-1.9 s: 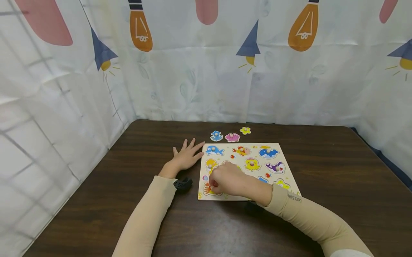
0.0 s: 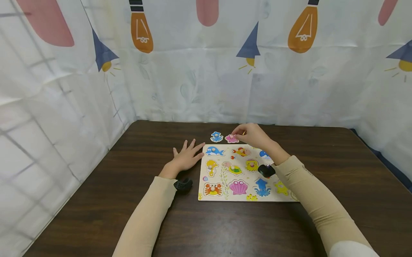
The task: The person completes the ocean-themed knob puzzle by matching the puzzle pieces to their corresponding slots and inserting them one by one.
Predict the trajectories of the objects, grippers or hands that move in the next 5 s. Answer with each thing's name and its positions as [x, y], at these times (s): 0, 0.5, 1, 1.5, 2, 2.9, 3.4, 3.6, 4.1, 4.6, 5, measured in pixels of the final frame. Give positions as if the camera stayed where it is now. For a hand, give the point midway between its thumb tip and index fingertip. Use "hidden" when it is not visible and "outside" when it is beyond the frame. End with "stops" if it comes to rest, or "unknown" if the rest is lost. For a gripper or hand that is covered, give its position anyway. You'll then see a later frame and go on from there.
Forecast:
pink shell puzzle piece: [232, 138] [232, 138] [231, 138] [230, 138] [230, 137] [233, 136] [236, 144] [238, 147] [240, 160] [239, 175] [238, 182]
right hand: [228, 137] [227, 132] [226, 136] [225, 138] [225, 137] [228, 136] [231, 144] [233, 148] [235, 161] [235, 177] [234, 183]

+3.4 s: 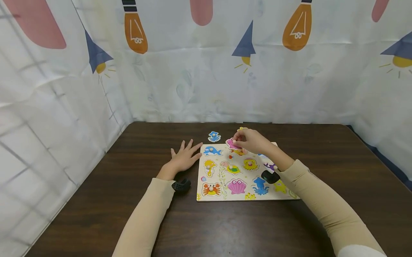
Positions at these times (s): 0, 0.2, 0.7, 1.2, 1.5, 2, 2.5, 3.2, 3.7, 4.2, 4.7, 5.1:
pink shell puzzle piece: [234, 143] [235, 146] [238, 159] [237, 175] [236, 181] [235, 186] stops
right hand: [229, 144] [231, 147] [233, 161] [233, 177] [232, 183] [230, 187] [230, 188] [229, 189] [230, 182] [238, 147] [239, 125] [239, 125]

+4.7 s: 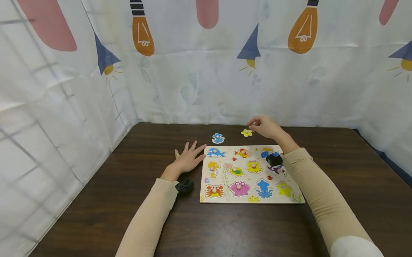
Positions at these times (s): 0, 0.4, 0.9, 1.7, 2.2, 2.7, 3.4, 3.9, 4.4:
yellow starfish puzzle piece: [247, 133] [247, 133] [245, 132] [247, 135] [247, 136] [246, 135] [250, 133] [254, 139] [261, 153]
right hand: [243, 127] [243, 127] [241, 131] [242, 134] [243, 136] [243, 135] [246, 133] [250, 140] [258, 154]

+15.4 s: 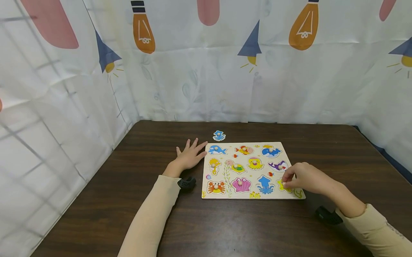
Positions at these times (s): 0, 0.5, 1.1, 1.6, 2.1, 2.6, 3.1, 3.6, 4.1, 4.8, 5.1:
blue squid puzzle piece: [219, 136] [219, 136] [219, 136] [219, 136] [218, 136] [218, 136] [218, 136] [222, 131] [232, 132] [247, 144] [251, 154]
right hand: [279, 189] [279, 179] [253, 134] [224, 125] [215, 135] [213, 136] [212, 137] [217, 132] [226, 131] [241, 144] [247, 156]

